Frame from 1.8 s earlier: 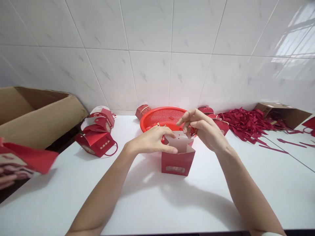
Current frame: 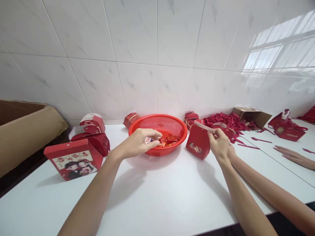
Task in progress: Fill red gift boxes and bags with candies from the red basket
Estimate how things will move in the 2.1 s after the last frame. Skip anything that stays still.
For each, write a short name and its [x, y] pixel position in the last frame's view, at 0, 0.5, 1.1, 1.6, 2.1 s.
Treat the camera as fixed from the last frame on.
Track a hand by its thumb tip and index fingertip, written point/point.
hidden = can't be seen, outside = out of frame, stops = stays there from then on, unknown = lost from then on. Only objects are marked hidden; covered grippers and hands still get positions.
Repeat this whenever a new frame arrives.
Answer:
red gift bag with window: [199, 140] [202, 132] stops
red gift bag with wedding couple picture: [74, 161] [74, 161] [87, 162] [178, 188] [164, 171]
left hand: [160, 142]/[163, 140] [151, 142]/[153, 139] [82, 158]/[87, 158] [160, 153]/[159, 166] [156, 148]/[164, 157]
right hand: [209, 131]/[210, 134] [206, 127]/[213, 123] [194, 132]/[196, 125] [175, 149]/[169, 146] [171, 153]/[176, 158]

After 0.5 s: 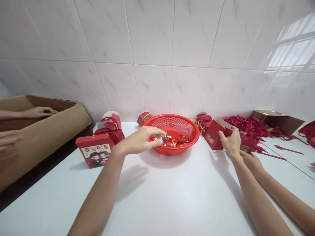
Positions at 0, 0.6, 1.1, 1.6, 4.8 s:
red gift bag with wedding couple picture: [95, 151] [107, 154] [190, 188] [175, 169] [173, 177]
left hand: [163, 140]/[165, 137] [103, 149]/[107, 150] [172, 152]/[171, 164] [168, 146]/[175, 156] [169, 149]/[172, 148]
right hand: [220, 130]/[227, 126] [207, 133]/[209, 126] [187, 150]/[180, 146] [182, 153]/[186, 159] [192, 142]/[186, 150]

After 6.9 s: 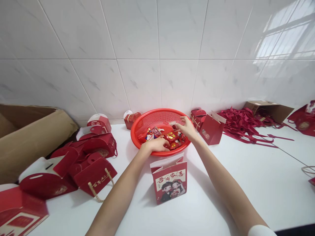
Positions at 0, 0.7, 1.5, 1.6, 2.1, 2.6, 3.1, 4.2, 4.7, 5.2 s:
handful of wrapped candies: hidden hidden hidden hidden hidden [167, 136] [165, 133] [180, 126] [177, 128] [175, 131]
left hand: [168, 151]/[169, 151] [167, 136]/[171, 134] [158, 152]/[162, 149] [159, 152]/[163, 150] [165, 144]/[168, 143] [166, 124]/[159, 135] [168, 122]/[165, 125] unknown

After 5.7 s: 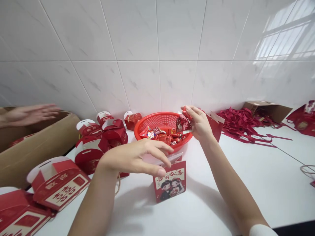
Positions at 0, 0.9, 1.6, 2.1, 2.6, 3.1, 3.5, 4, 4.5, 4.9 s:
red gift bag with wedding couple picture: [170, 181] [172, 166] [172, 168] [171, 168] [170, 169] [169, 168] [232, 134] [227, 130] [224, 133] [224, 133]
handful of wrapped candies: [184, 123] [169, 143] hidden hidden hidden hidden hidden hidden hidden hidden
left hand: [166, 175]/[171, 170] [167, 158]/[162, 153] [165, 157]/[166, 153] [168, 156]/[172, 148] [164, 152]/[169, 148] [166, 155]/[166, 158] [171, 141]/[174, 135] [170, 142]/[173, 145] [170, 142]/[173, 141] [130, 141]/[131, 140]
right hand: [185, 106]/[182, 108] [163, 129]/[163, 133] [161, 143]/[161, 146] [177, 146]/[170, 134] [179, 149]/[179, 147] [178, 149]/[177, 151] [257, 120]/[254, 123] [234, 122]/[234, 126] [233, 123]/[236, 121] [219, 127]/[220, 122]

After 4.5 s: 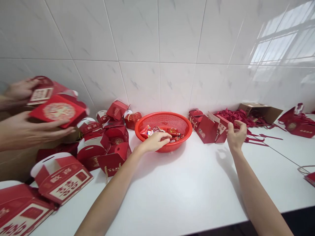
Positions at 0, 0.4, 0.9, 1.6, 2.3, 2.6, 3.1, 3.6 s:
red gift box with rope handle: [114, 160] [114, 160] [137, 163] [164, 167] [161, 169] [161, 171] [164, 172] [166, 174]
left hand: [170, 139]/[172, 139] [132, 138]/[132, 137] unknown
right hand: [228, 122]/[231, 121] [215, 125]/[217, 121] [189, 140]/[187, 135] [172, 159]/[167, 161] [169, 170]/[159, 167] [169, 175]/[161, 156] [166, 178]/[165, 162] [176, 170]/[177, 160]

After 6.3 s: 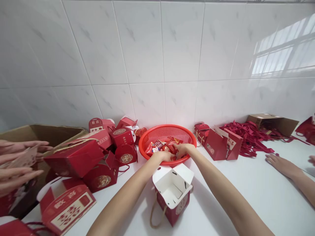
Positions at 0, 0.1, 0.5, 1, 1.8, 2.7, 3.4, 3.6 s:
red plastic basket: [167, 144] [167, 144] [170, 144] [175, 144] [176, 143] [172, 138] [171, 134] [171, 134]
handful of red wrapped candies: hidden hidden hidden hidden hidden [172, 148] [175, 140] [175, 139]
left hand: [173, 162]/[178, 157] [172, 163]/[177, 159] [171, 165]/[175, 164] [170, 157]/[170, 149] [166, 151]/[166, 148] [165, 147]/[169, 145] [169, 142]/[170, 138] [170, 143]/[170, 136]
right hand: [177, 160]/[171, 145] [178, 161]/[172, 143] [179, 159]/[174, 144] [178, 158]/[179, 146] [176, 157]/[175, 147] [180, 147]/[175, 142] [181, 138]/[181, 134] [183, 138]/[182, 134]

